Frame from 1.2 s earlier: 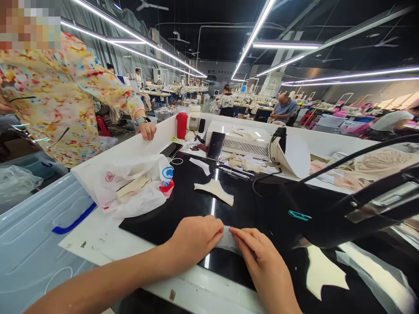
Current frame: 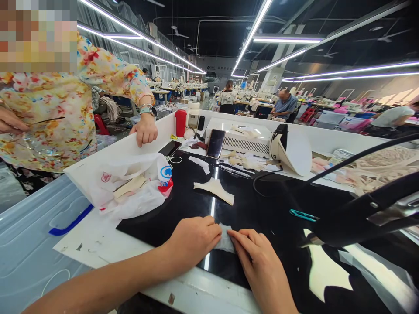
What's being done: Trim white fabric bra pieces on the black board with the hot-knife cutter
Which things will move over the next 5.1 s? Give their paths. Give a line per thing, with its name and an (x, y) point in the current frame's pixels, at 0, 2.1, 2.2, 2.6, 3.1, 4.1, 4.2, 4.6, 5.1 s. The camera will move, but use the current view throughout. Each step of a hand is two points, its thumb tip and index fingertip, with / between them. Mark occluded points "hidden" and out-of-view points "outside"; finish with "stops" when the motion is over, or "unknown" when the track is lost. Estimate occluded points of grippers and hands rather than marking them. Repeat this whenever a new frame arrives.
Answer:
sheer white fabric bra piece: (225, 238) (236, 248) (237, 251) (237, 249) stops
black hot-knife cutter: (375, 212) hidden hidden (312, 198) (301, 191) (291, 189) (290, 188) (282, 185) (329, 206)
left hand: (218, 235)/(216, 238) (237, 264)/(223, 249) (237, 265)/(223, 250) (238, 265)/(227, 248) (237, 268)/(228, 249) (236, 266)/(227, 249) (236, 266)/(227, 250) (237, 264)/(226, 249) (235, 264)/(230, 248)

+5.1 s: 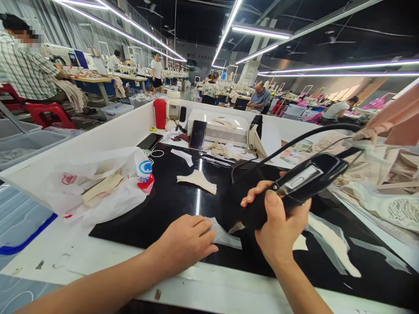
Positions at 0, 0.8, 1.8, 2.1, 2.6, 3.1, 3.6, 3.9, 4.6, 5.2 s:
sheer white fabric bra piece: (219, 233) (229, 244) (233, 245) (234, 247) (236, 249) (237, 249) (238, 250) (237, 249) (213, 216) (217, 222)
black hot-knife cutter: (295, 188) (335, 219) (334, 220) (333, 220) (335, 216) (333, 213) (326, 213) (340, 219) (323, 204) (289, 196)
left hand: (218, 249)/(213, 236) (233, 250)/(227, 251) (237, 251)/(234, 252) (238, 252)/(231, 255) (237, 250)/(228, 256) (238, 251)/(231, 257) (239, 254)/(236, 257) (238, 257)/(235, 258) (240, 262)/(237, 254) (186, 231)/(193, 216)
right hand: (266, 189)/(284, 179) (294, 218)/(314, 212) (294, 218)/(315, 208) (295, 219)/(315, 207) (297, 213)/(321, 201) (295, 210)/(320, 200) (288, 210)/(312, 200) (301, 218)/(325, 204) (286, 200)/(302, 196) (260, 196)/(276, 184)

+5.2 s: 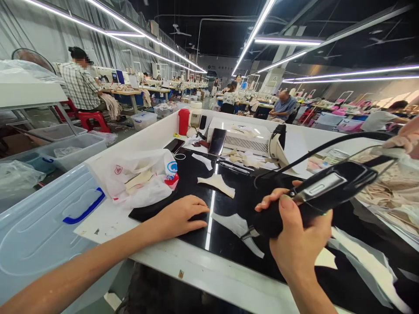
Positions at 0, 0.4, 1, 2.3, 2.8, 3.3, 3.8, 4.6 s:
sheer white fabric bra piece: (236, 225) (236, 225) (236, 225) (236, 225) (236, 225) (236, 232) (236, 233) (236, 236)
black hot-knife cutter: (309, 197) (293, 188) (262, 176) (262, 180) (258, 179) (308, 204) (318, 202) (286, 188)
left hand: (206, 226)/(213, 214) (213, 224)/(218, 214) (207, 207)/(214, 207) (204, 208)/(213, 212) (204, 211)/(216, 214) (204, 224)/(215, 236) (221, 242)/(235, 225) (225, 259)/(237, 224)
right hand: (280, 195)/(297, 187) (264, 185)/(280, 179) (240, 175)/(255, 170) (239, 177)/(256, 173) (238, 177)/(252, 171) (277, 198)/(295, 191) (287, 196)/(303, 189) (261, 185)/(277, 179)

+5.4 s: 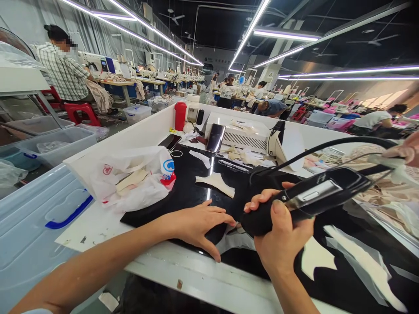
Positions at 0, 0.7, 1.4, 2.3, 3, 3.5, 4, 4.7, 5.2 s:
sheer white fabric bra piece: (236, 240) (234, 240) (229, 242) (224, 220) (224, 225) (224, 228) stops
black hot-knife cutter: (303, 201) (309, 205) (295, 210) (324, 191) (301, 187) (307, 191) (311, 199) (315, 212) (309, 214)
left hand: (225, 264)/(239, 230) (224, 263)/(238, 229) (222, 265)/(237, 231) (228, 227)/(232, 212) (229, 254)/(238, 221) stops
right hand: (272, 197)/(287, 187) (270, 201)/(284, 191) (264, 209)/(276, 195) (290, 187)/(306, 179) (272, 184)/(288, 178) (274, 188)/(288, 180) (277, 197)/(291, 187) (279, 208)/(292, 195) (275, 207)/(289, 195)

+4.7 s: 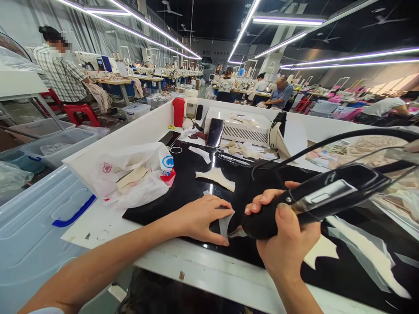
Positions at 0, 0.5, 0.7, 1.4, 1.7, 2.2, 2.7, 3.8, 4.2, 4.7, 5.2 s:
sheer white fabric bra piece: (225, 223) (225, 221) (227, 220) (233, 228) (233, 228) (227, 229) (227, 230) (230, 226) (233, 220) stops
black hot-knife cutter: (313, 201) (308, 204) (313, 199) (324, 189) (326, 187) (316, 184) (309, 191) (319, 191) (320, 188) (311, 194) (308, 198)
left hand: (228, 247)/(239, 215) (229, 248)/(237, 215) (229, 246)/(235, 216) (228, 248)/(232, 236) (225, 236)/(233, 236) (223, 235)/(237, 225) (223, 244)/(235, 227) (225, 242)/(237, 228) (223, 247)/(236, 234) (225, 251)/(236, 233) (226, 252)/(237, 233)
right hand: (276, 199)/(290, 185) (273, 197)/(287, 186) (282, 195)/(298, 186) (294, 183)/(311, 176) (296, 181)/(314, 172) (282, 181)/(298, 173) (275, 190)/(290, 180) (281, 190)/(299, 181) (285, 186)/(300, 178) (276, 190)/(291, 182) (272, 197)/(288, 185)

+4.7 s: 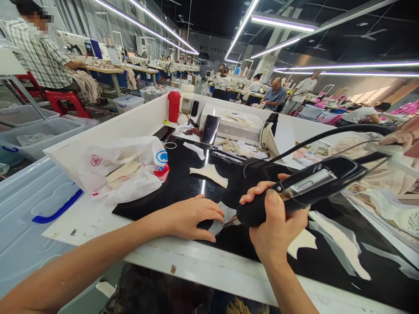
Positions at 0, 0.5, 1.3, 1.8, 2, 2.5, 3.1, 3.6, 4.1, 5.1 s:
sheer white fabric bra piece: (223, 215) (222, 217) (223, 218) (221, 217) (221, 217) (222, 216) (223, 216) (217, 218) (217, 218) (209, 171)
black hot-knife cutter: (300, 190) (298, 194) (352, 188) (330, 183) (329, 182) (329, 180) (333, 180) (336, 179) (383, 179) (383, 179)
left hand: (216, 245)/(227, 227) (217, 246)/(228, 228) (224, 238)/(228, 224) (221, 236)/(230, 223) (221, 236)/(230, 223) (221, 236)/(230, 224) (221, 235)/(229, 225) (220, 217)/(226, 213) (212, 208)/(212, 210) (206, 165)/(206, 163)
right hand: (268, 186)/(282, 179) (264, 192)/(278, 182) (298, 182)/(313, 176) (279, 180)/(294, 174) (277, 181)/(293, 174) (283, 179)/(300, 172) (290, 177)/(308, 168) (291, 175)/(304, 173) (253, 206)/(250, 196) (216, 167)/(213, 170)

